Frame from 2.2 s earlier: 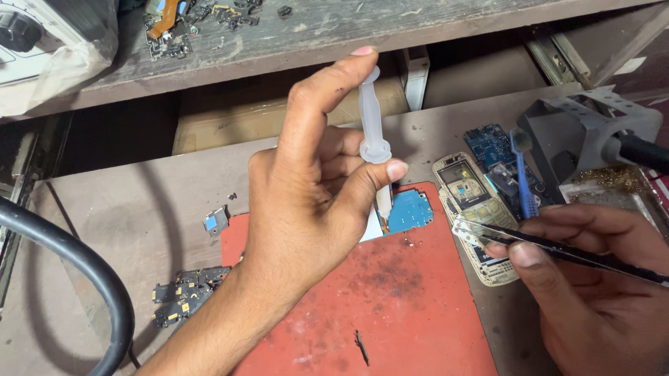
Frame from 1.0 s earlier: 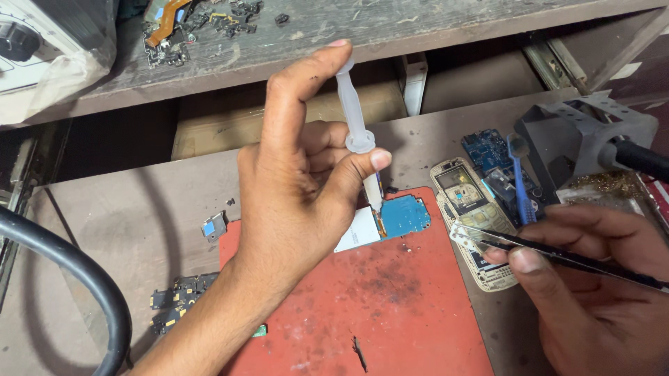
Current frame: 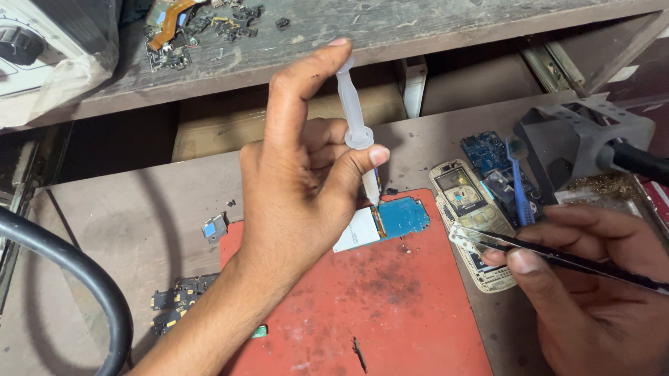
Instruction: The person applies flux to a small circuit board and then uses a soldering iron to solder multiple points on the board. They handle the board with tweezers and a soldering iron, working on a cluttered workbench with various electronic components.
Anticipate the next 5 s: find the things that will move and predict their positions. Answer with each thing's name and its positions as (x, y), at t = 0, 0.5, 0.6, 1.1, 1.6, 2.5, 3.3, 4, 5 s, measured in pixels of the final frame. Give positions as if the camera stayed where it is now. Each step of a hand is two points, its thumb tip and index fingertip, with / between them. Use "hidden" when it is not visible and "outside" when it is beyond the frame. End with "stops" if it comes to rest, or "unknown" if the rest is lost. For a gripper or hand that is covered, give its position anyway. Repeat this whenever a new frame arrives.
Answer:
clear flux syringe: (360, 140) (363, 127) (368, 123) (303, 197) (313, 215) stops
black tweezers: (565, 258) (565, 256) (563, 257) (565, 260) (578, 269) (525, 244) (599, 99) (604, 120) (602, 118)
dark blue soldering iron: (642, 162) (642, 162) (642, 162) (642, 162) (642, 162) (642, 162) outside outside outside
left hand: (371, 144)/(337, 45) (374, 142)/(333, 50) (380, 150)/(336, 48) (292, 224)/(286, 195) (381, 263)/(376, 220) (436, 299)/(507, 230) (597, 121)/(617, 89) (594, 135)/(608, 113) (586, 136)/(607, 114)
right hand: (525, 250)/(561, 214) (525, 250)/(561, 214) (525, 250)/(560, 212) (522, 253)/(555, 215) (510, 268)/(532, 254) (485, 286)/(485, 276) outside (666, 206)/(664, 185) (663, 198)/(666, 177)

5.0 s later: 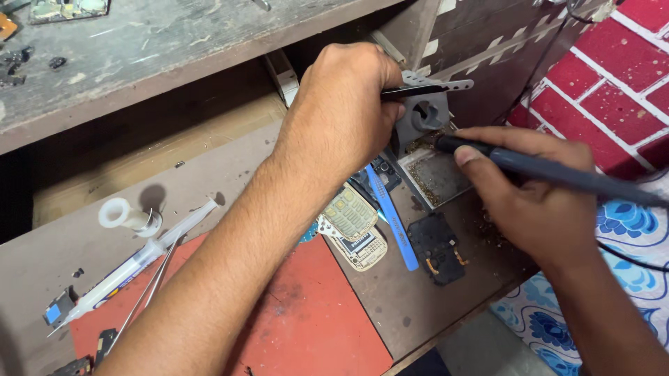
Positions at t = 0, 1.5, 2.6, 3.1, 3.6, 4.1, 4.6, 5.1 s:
black tweezers: (402, 92) (405, 95) (397, 99) (150, 156) (125, 199) (165, 227) (189, 238) (192, 237)
dark blue soldering iron: (538, 168) (516, 173) (581, 178) (460, 188) (394, 184) (357, 188) stops
white solder wire spool: (130, 217) (130, 217) (130, 217) (136, 214) (143, 211) (204, 230) (215, 233) (215, 233)
left hand: (397, 109)/(404, 88) (397, 109)/(403, 85) (398, 108)/(407, 85) (164, 167)/(162, 137) (134, 225)/(129, 184) (191, 238)/(185, 188) (207, 244)/(201, 191) (202, 244)/(204, 193)
right hand: (464, 149)/(463, 131) (460, 155)/(464, 133) (539, 159)/(521, 161) (476, 167)/(439, 166) (410, 162)/(406, 182) (374, 175)/(370, 188) (366, 180)/(364, 200) (365, 181)/(361, 199)

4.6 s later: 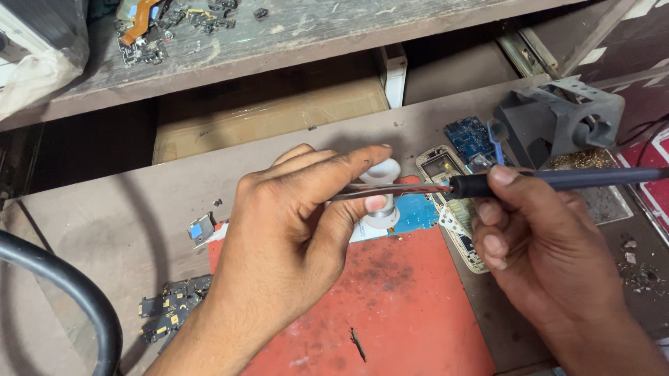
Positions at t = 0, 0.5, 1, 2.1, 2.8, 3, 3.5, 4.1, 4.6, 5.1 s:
black tweezers: (361, 192) (361, 193) (358, 194) (358, 196) (303, 145) (254, 144) (244, 152) (358, 256) (366, 297) (366, 303)
dark blue soldering iron: (549, 181) (548, 180) (545, 181) (547, 182) (551, 182) (563, 190) (570, 195) (566, 213) stops
white solder wire spool: (380, 193) (378, 194) (376, 194) (375, 195) (318, 151) (264, 148) (260, 157) stops
left hand: (374, 201)/(383, 151) (366, 201)/(382, 155) (360, 202)/(378, 155) (355, 204)/(378, 155) (306, 162)/(308, 109) (263, 162)/(256, 125) (241, 182)/(229, 123) (384, 249)/(378, 224) (369, 285)/(381, 257) (372, 279)/(382, 258)
right hand: (508, 178)/(501, 197) (506, 178)/(496, 196) (504, 182)/(493, 202) (500, 180)/(490, 200) (513, 179)/(499, 194) (520, 185)/(499, 185) (533, 189)/(507, 186) (523, 205)/(498, 192) (524, 206)/(497, 191) (520, 210)/(492, 193)

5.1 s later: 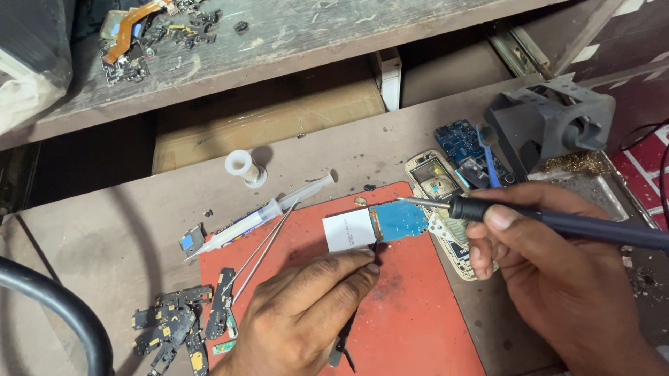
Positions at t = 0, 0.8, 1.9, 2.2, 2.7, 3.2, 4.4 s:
black tweezers: (350, 316) (324, 354) (321, 356) (320, 358) (325, 358) (322, 360) (358, 249)
dark blue soldering iron: (554, 222) (525, 253) (497, 282) (488, 293) (487, 300) (484, 298) (480, 295)
left hand: (357, 292)/(366, 270) (348, 294)/(352, 279) (343, 293)/(347, 278) (345, 292)/(347, 278) (343, 301)/(347, 280) (345, 300)/(346, 284) (341, 307)/(343, 284)
right hand: (506, 217)/(478, 199) (453, 245)/(454, 220) (434, 277)/(430, 239) (424, 280)/(430, 246) (423, 276)/(431, 245) (419, 276)/(430, 243) (412, 275)/(417, 258)

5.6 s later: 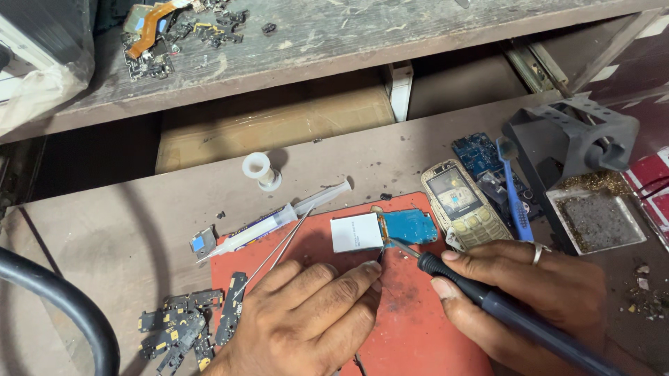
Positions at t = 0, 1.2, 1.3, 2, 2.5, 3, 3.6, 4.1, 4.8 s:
left hand: (364, 309)/(351, 306) (365, 300)/(355, 300) (365, 300)/(357, 299) (367, 297)/(359, 293) (367, 296)/(359, 295) (360, 293)/(355, 292) (360, 293)/(352, 292) (355, 293)/(354, 290) (354, 292)/(352, 292)
right hand: (436, 298)/(437, 293) (432, 287)/(434, 284) (432, 290)/(437, 290) (435, 286)/(446, 253) (430, 290)/(441, 259) (434, 287)/(440, 251) (425, 286)/(436, 251) (430, 295)/(438, 255) (430, 292)/(437, 253)

